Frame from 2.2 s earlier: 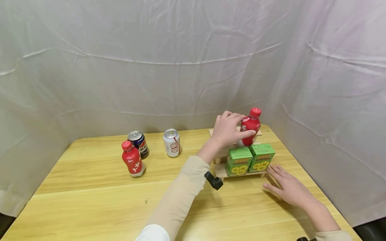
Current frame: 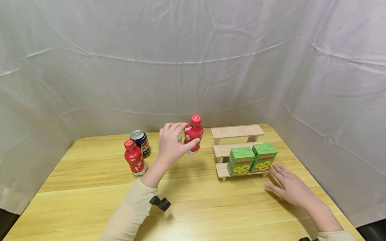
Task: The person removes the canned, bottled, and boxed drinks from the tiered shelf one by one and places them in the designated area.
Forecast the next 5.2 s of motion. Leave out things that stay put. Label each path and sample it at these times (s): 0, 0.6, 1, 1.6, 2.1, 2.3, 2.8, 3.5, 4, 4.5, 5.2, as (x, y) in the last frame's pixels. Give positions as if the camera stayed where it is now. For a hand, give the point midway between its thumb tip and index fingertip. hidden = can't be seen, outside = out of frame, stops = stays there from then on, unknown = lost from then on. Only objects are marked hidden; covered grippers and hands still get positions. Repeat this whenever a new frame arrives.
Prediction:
red drink bottle: (193, 135) (183, 146) (180, 152) (179, 155) (178, 157) (177, 158) (174, 158) stops
left hand: (195, 132) (184, 143) (181, 149) (180, 153) (179, 155) (178, 155) (173, 154) (173, 145) (188, 142) (207, 145) (229, 154)

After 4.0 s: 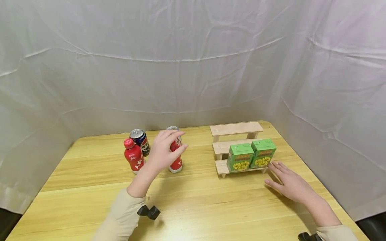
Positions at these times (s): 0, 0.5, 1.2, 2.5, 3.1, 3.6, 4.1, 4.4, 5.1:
green drink carton: (240, 158) (240, 158) (240, 158) (240, 158) (236, 161) (221, 162) (193, 165) (177, 168) (152, 176)
left hand: (187, 140) (206, 142) (229, 151) (238, 157) (235, 157) (221, 159) (195, 161) (179, 165) (154, 172)

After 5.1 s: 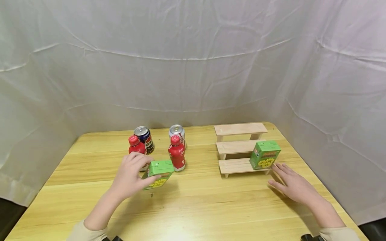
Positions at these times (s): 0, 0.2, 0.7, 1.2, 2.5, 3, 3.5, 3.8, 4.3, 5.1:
green drink carton: (157, 174) (152, 175) (145, 176) (141, 176) (136, 177) stops
left hand: (158, 170) (153, 170) (145, 170) (138, 172) (130, 170) (136, 167) (158, 162) (175, 163) (203, 161) (238, 154)

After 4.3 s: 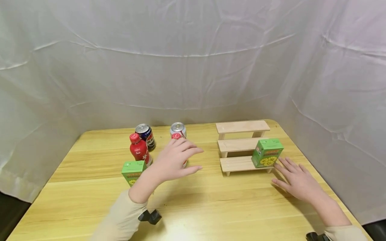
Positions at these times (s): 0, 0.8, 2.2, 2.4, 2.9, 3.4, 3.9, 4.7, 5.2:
green drink carton: (267, 153) (267, 153) (263, 154) (259, 154) (247, 156) (236, 158) (226, 160) (201, 166) (193, 170)
left hand: (204, 159) (239, 152) (260, 148) (258, 148) (247, 150) (236, 152) (225, 154) (200, 161) (192, 166)

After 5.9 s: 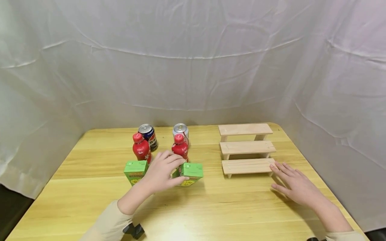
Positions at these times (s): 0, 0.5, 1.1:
left hand: (188, 170) (180, 168) unknown

